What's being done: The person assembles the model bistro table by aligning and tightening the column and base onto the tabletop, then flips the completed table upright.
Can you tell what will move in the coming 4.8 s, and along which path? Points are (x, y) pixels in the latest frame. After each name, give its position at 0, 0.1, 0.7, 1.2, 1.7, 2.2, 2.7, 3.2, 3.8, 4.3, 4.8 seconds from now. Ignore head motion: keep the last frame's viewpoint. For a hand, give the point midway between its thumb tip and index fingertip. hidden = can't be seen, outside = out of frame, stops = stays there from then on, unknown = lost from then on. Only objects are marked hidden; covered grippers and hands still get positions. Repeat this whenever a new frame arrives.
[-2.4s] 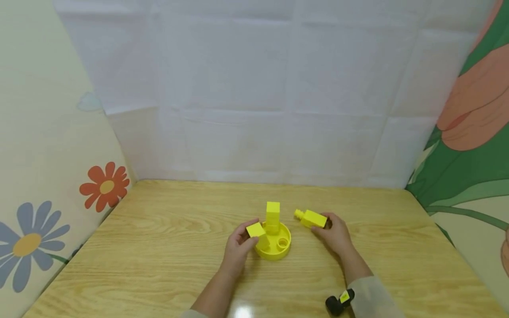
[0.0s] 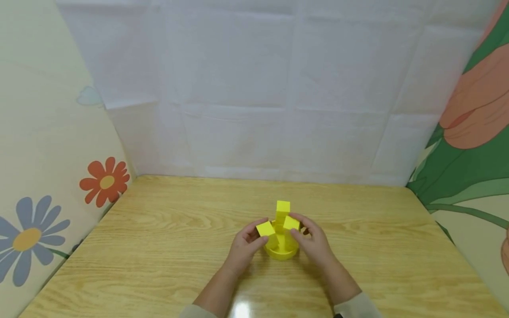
right hand: (272, 220) (274, 219) (272, 221) (270, 221) (282, 218) (283, 219) (285, 225) (291, 226) (281, 231) (283, 231) (275, 232)

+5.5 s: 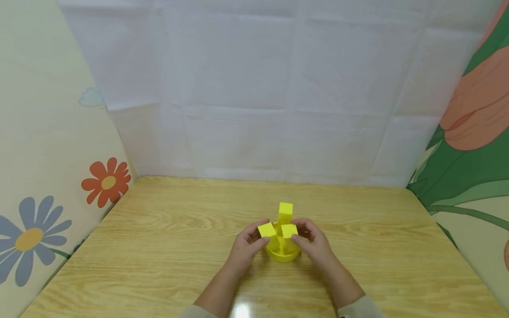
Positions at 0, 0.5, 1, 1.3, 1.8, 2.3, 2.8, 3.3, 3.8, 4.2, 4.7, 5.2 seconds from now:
yellow square table leg: (289, 237) (292, 234) (293, 234) (294, 233) (296, 234) (298, 234) (299, 237) stops
right hand: (274, 226) (274, 224) (273, 222) (276, 222) (284, 223) (283, 225) (289, 231) (286, 235) (281, 230) (280, 231) (277, 234) (281, 232)

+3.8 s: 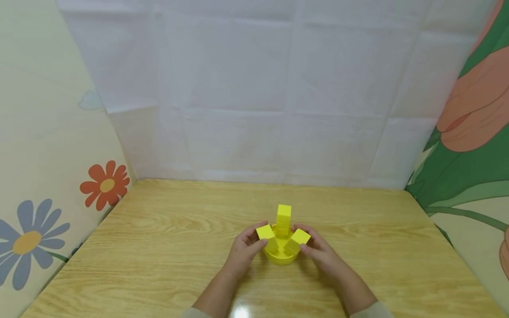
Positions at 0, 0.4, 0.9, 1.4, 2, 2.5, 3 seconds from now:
yellow round model tabletop with legs: (282, 246) (281, 246) (281, 246) (280, 245) (274, 237) (269, 231) (274, 227)
yellow square table leg: (297, 241) (297, 241) (296, 242) (300, 240) (300, 236) (293, 238) (287, 251)
right hand: (280, 232) (279, 233) (276, 236) (280, 234) (282, 230) (291, 220) (274, 210)

